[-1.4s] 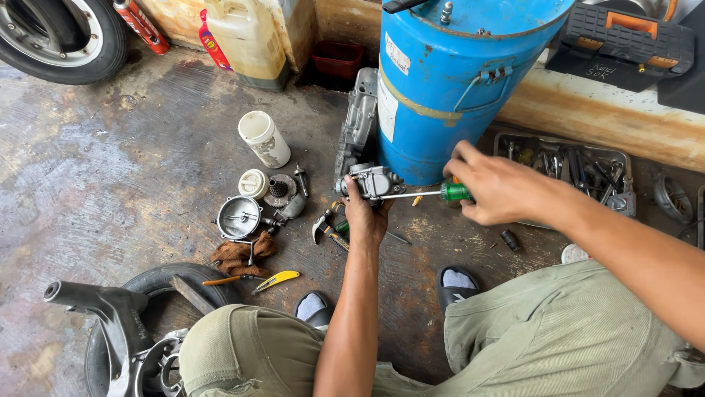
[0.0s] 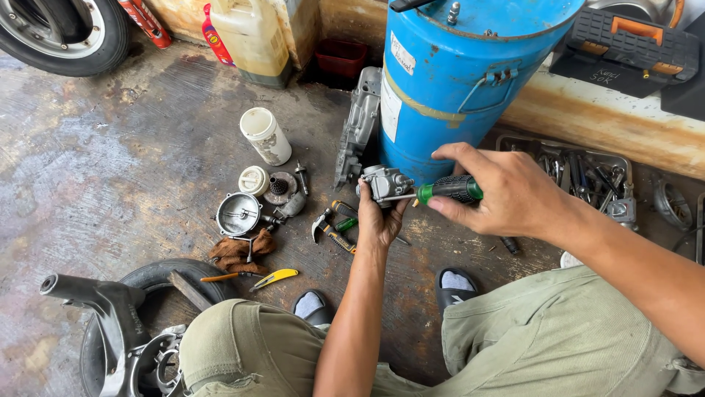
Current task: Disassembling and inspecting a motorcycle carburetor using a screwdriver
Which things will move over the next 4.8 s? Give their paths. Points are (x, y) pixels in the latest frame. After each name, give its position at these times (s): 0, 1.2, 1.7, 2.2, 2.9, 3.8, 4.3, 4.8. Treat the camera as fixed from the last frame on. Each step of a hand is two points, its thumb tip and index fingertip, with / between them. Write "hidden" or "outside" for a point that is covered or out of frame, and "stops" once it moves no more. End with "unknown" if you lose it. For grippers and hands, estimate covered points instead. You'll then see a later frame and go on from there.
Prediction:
green and black handled screwdriver: (426, 194) (428, 191) (428, 191) (430, 191) (449, 195) stops
left hand: (357, 176)/(385, 175) (356, 176)/(383, 175) (356, 177)/(383, 177) (359, 178)/(386, 178) (354, 175)/(370, 177) (355, 170)/(356, 178) (358, 171)/(360, 177) (357, 170)/(362, 179)
right hand: (440, 200)/(434, 152) (448, 182)/(441, 150) (445, 190)/(437, 155) (447, 196)/(436, 160) (470, 209)/(445, 178) (452, 191)/(449, 182) (454, 193)/(452, 186) (447, 194)/(446, 189)

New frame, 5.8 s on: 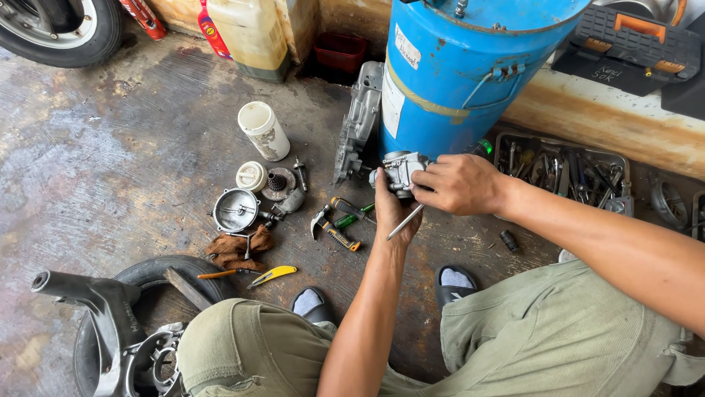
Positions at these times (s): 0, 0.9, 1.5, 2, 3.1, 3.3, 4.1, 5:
green and black handled screwdriver: (422, 207) (425, 200) (424, 200) (429, 190) (433, 190) (434, 190) (436, 193) (442, 186)
left hand: (374, 160)/(402, 166) (379, 162)/(383, 166) (381, 157)/(396, 163) (388, 156)/(396, 169) (393, 156)/(406, 167) stops
right hand: (416, 189)/(411, 187) (420, 191)/(425, 185) (418, 191)/(427, 182) (423, 178)/(433, 172) (427, 177)/(435, 176) (430, 177)/(439, 176) (434, 181)/(441, 176) (445, 175)/(447, 171)

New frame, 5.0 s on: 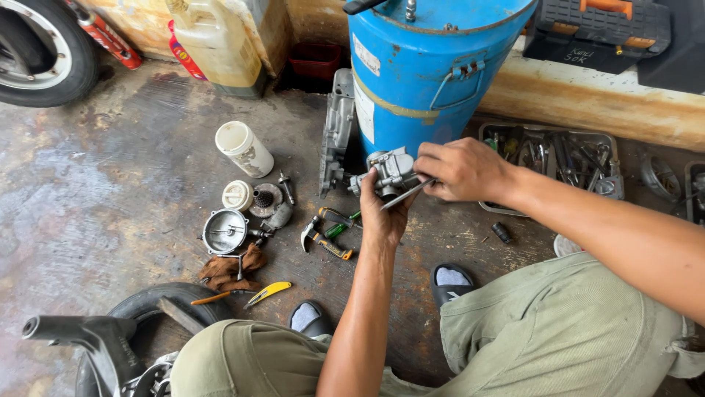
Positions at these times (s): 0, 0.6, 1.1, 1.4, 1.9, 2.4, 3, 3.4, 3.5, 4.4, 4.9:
gray metal carburetor body: (382, 173) (387, 181) (392, 181) (390, 181) (392, 169) (390, 158) (390, 157) (382, 158) (384, 158) (390, 167) (390, 166)
green and black handled screwdriver: (420, 186) (475, 165) (475, 163) (477, 163) (448, 169) (446, 165) (449, 163) (463, 175) (463, 176) (461, 182) (459, 184)
gray metal carburetor float bowl: (404, 164) (409, 178) (414, 180) (414, 183) (419, 181) (423, 176) (430, 173) (435, 183) (434, 184) (431, 192) (429, 195)
left hand: (370, 162)/(385, 169) (377, 172)/(386, 179) (383, 173)/(390, 181) (386, 173)/(386, 180) (391, 163)/(386, 163) (396, 156)/(390, 144) (384, 150)/(383, 140) (359, 155)/(390, 147) (359, 157)/(391, 149) (372, 161)/(400, 163) (374, 159)/(406, 161)
right hand: (421, 175)/(422, 171) (473, 168)/(470, 161) (473, 165)/(468, 162) (473, 166)/(469, 161) (424, 183)/(423, 164) (421, 193)/(421, 158) (426, 192)/(425, 154) (446, 203)/(425, 150) (446, 205)/(421, 151) (450, 211)/(418, 158) (449, 213)/(415, 159)

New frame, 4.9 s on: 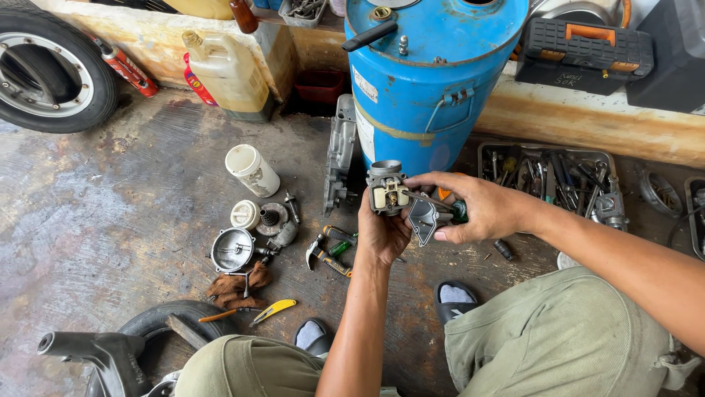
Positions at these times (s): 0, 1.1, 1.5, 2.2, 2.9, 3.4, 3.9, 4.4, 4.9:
gray metal carburetor body: (388, 189) (391, 189) (390, 189) (381, 191) (389, 196) (394, 199) (398, 200) stops
green and black handled screwdriver: (453, 208) (455, 208) (456, 207) (507, 182) (472, 180) (468, 187) (462, 189) (463, 191) (489, 189)
gray metal carburetor float bowl: (424, 218) (427, 217) (427, 215) (486, 180) (455, 181) (453, 184) stops
left hand: (372, 182)/(403, 183) (375, 183)/(401, 185) (373, 183)/(400, 185) (365, 179)/(392, 180) (372, 185)/(398, 188) (374, 189)/(402, 192) (380, 189)/(410, 193) stops
right hand: (443, 236)/(411, 183) (444, 236)/(414, 186) (444, 234)/(415, 183) (491, 197)/(495, 161) (460, 196)/(466, 169) (454, 199)/(462, 171) (446, 199)/(464, 171) (446, 202)/(463, 168) (475, 193)/(474, 182)

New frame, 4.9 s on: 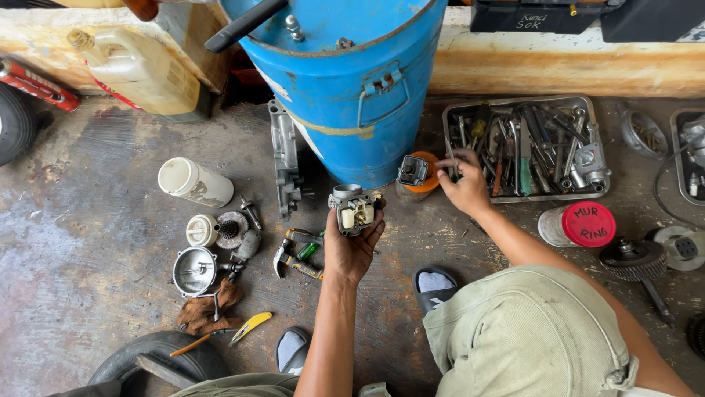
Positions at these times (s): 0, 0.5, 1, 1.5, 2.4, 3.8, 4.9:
gray metal carburetor body: (354, 210) (355, 211) (356, 210) (354, 211) (357, 210) (356, 209) (280, 222)
green and black handled screwdriver: (455, 168) (446, 164) (456, 168) (441, 171) (434, 170) (446, 158) (349, 227)
gray metal carburetor float bowl: (412, 170) (412, 170) (412, 170) (412, 170) (411, 172) (425, 164) hidden
left hand: (330, 202)/(364, 199) (333, 202)/(366, 201) (334, 203)/(367, 200) (333, 205)/(366, 202) (333, 203)/(368, 201) (332, 203)/(367, 199) (245, 229)/(238, 199)
right hand: (441, 174)/(438, 163) (433, 176)/(435, 164) (442, 173)/(443, 168) (433, 180)/(435, 175) (424, 172)/(424, 169) (435, 162)/(440, 150) (320, 235)/(307, 228)

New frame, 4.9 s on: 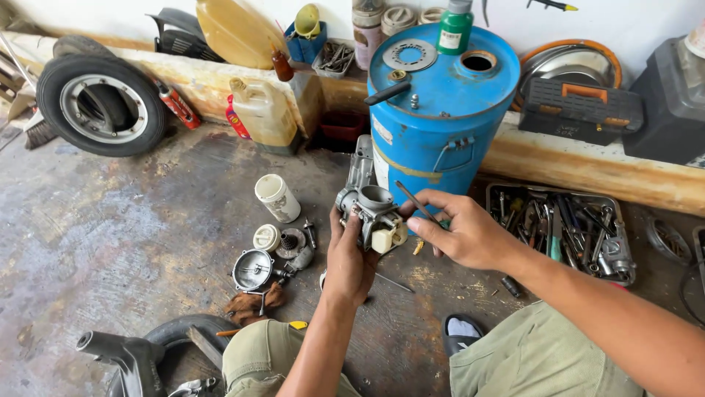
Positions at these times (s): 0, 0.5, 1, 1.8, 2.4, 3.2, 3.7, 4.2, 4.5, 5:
gray metal carburetor body: (372, 216) (361, 229) (363, 243) (381, 253) (384, 254) (385, 245) (395, 242) (410, 240) (402, 244) (402, 244)
green and black handled screwdriver: (436, 221) (436, 211) (429, 225) (479, 232) (483, 235) (422, 231) hidden hidden hidden hidden
left hand: (351, 212)/(343, 195) (333, 216)/(358, 213) (344, 235)/(351, 226) (355, 247)/(379, 239) (357, 246)/(385, 240) (363, 245)/(373, 225) (362, 238)/(410, 229) (342, 231)/(392, 210) (333, 233)/(394, 209) (334, 234)/(392, 207)
right hand: (414, 222)/(403, 217) (429, 216)/(409, 203) (428, 230)/(408, 212) (410, 256)/(406, 256) (411, 258)/(405, 256) (421, 237)/(404, 232) (416, 275)/(395, 207) (418, 278)/(395, 219) (409, 282)/(382, 232) (408, 280)/(383, 235)

